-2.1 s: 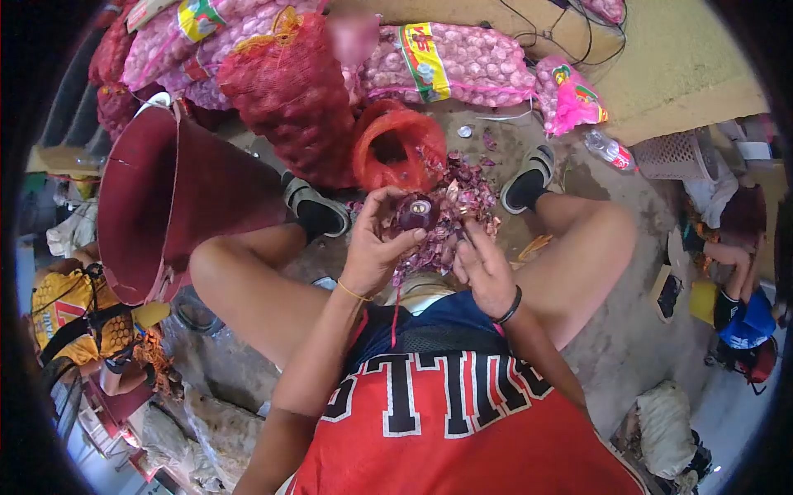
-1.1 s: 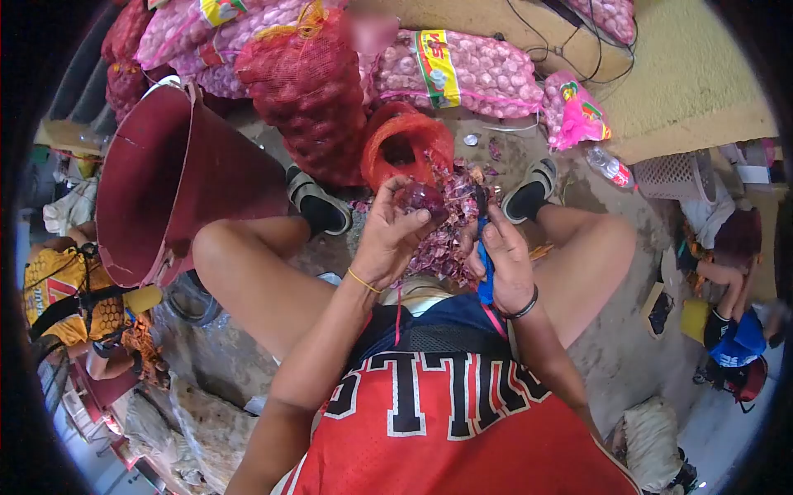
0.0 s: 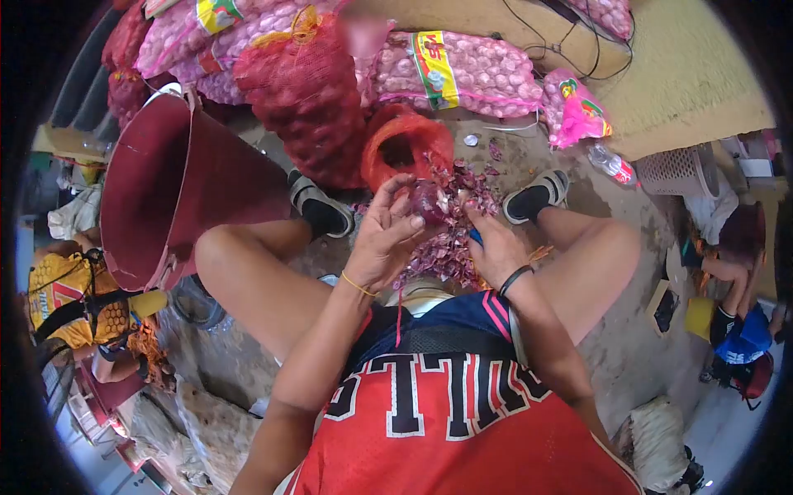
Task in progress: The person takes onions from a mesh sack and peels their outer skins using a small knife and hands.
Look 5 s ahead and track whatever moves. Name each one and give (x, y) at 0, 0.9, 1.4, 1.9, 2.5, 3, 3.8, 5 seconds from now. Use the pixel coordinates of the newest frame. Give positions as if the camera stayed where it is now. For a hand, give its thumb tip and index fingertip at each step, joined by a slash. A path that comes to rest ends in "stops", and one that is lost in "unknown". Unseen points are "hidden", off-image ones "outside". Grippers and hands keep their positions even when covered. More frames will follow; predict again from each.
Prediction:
small blue-handled knife: (473, 233) (502, 223) (533, 220) (467, 224) (463, 225) (461, 207) (473, 187) (447, 243)
dark red onion: (426, 202) (444, 219) (434, 215) hidden hidden hidden hidden hidden
purple onion: hidden hidden hidden hidden hidden hidden (408, 157) (418, 222)
left hand: (421, 217)/(417, 176) (436, 242)/(426, 189) (433, 233)/(427, 193) (331, 122)/(344, 115) (420, 156)/(413, 151) (424, 152)/(415, 148) (412, 157)/(405, 151) (420, 237)/(415, 202)
right hand: (470, 238)/(467, 211) (469, 225)/(471, 212) (503, 213)/(502, 206) (458, 224)/(465, 224) (458, 227)/(462, 219) (450, 210)/(456, 198) (467, 190)/(472, 168) (440, 249)/(460, 192)

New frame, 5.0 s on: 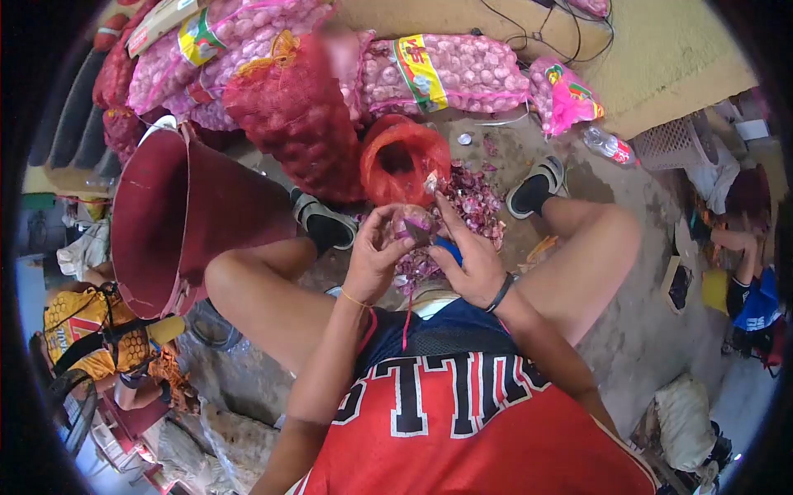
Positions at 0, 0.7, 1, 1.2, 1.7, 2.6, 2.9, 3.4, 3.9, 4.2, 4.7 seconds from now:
small blue-handled knife: (441, 244) (469, 244) (466, 238) (464, 238) (484, 232) (477, 231) (494, 223) (449, 238) (475, 227) (468, 241) (445, 240)
purple onion: (411, 226) (420, 229) (414, 228) (406, 229) (417, 236) (422, 242) (428, 250) (408, 224) (401, 223) (389, 218) (401, 227)
left hand: (414, 242)/(406, 208) (418, 243)/(411, 211) (404, 241)/(407, 209) (398, 240)/(401, 203) (402, 241)/(413, 209) (403, 222)/(422, 219) (412, 229)/(435, 237) (418, 235)/(405, 211) (417, 236)/(393, 210) (401, 223)/(382, 203) (407, 231)/(393, 214)
right hand: (435, 251)/(448, 193) (462, 256)/(456, 222) (465, 232)/(454, 206) (470, 232)/(454, 210) (496, 219)/(479, 198) (451, 230)/(459, 211) (474, 219)/(483, 205) (446, 249)/(447, 221) (464, 234)/(467, 204) (458, 245)/(458, 216) (443, 250)/(445, 224)

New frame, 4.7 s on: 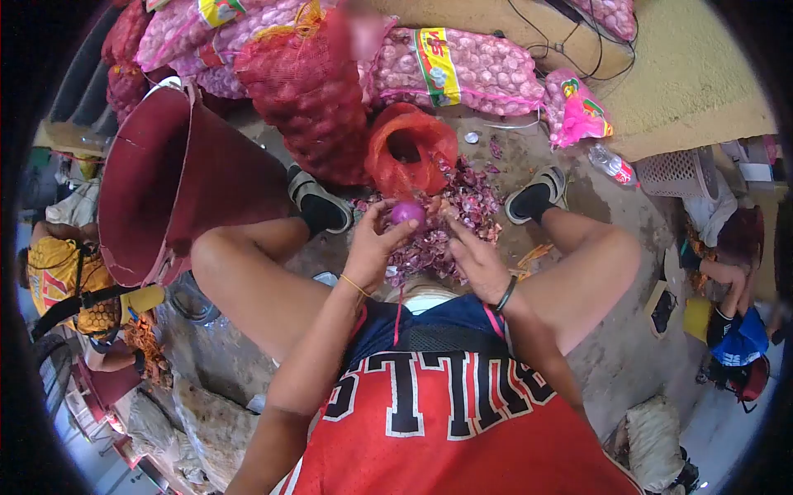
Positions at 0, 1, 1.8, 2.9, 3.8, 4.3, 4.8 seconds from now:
small blue-handled knife: (451, 235) (461, 236) (452, 238) (479, 219) (480, 191) (479, 190) (481, 183)
purple onion: (408, 217) (353, 185) (419, 210) hidden hidden hidden hidden
left hand: (415, 222)/(400, 202) (325, 178)/(359, 173) (411, 227)/(408, 189) (408, 133)/(411, 131) unknown
right hand: (449, 246)/(451, 219) (455, 242)/(465, 210) (448, 246)/(453, 198) (474, 225)/(472, 211) (466, 192)/(469, 181) (465, 191)/(468, 179) (469, 186)/(473, 167)

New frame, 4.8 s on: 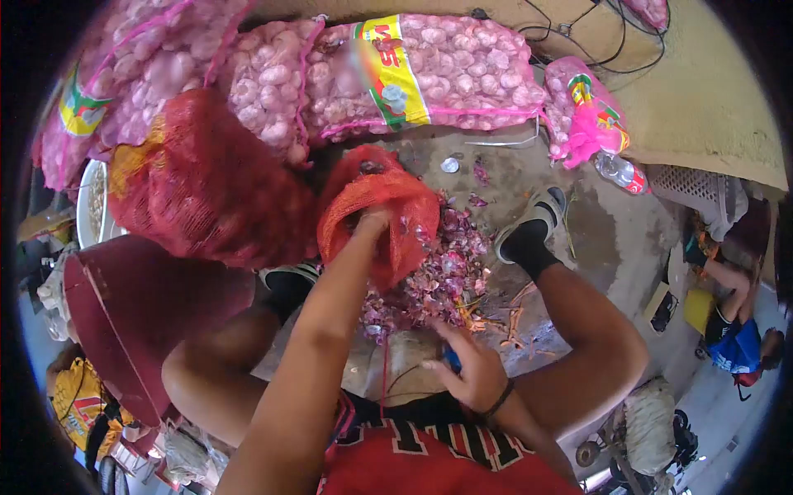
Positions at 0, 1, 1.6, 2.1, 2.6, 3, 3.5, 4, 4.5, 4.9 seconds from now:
small blue-handled knife: (449, 355) (414, 473) (416, 467) (421, 459) (420, 456) (446, 422) (413, 461) (424, 451) (427, 455) (415, 470)
purple onion: hidden (375, 461) (375, 450) (381, 445) (378, 440) (369, 437) (369, 436) (367, 445) (364, 460) (368, 443)
right hand: (432, 364)/(440, 323) (407, 480)/(411, 454) (402, 470)/(404, 450) (427, 464)/(409, 433) (434, 461)/(411, 434) (433, 433)/(438, 395) (404, 463)/(397, 444) (417, 461)/(411, 430) (424, 460)/(418, 423) (417, 476)/(408, 442)

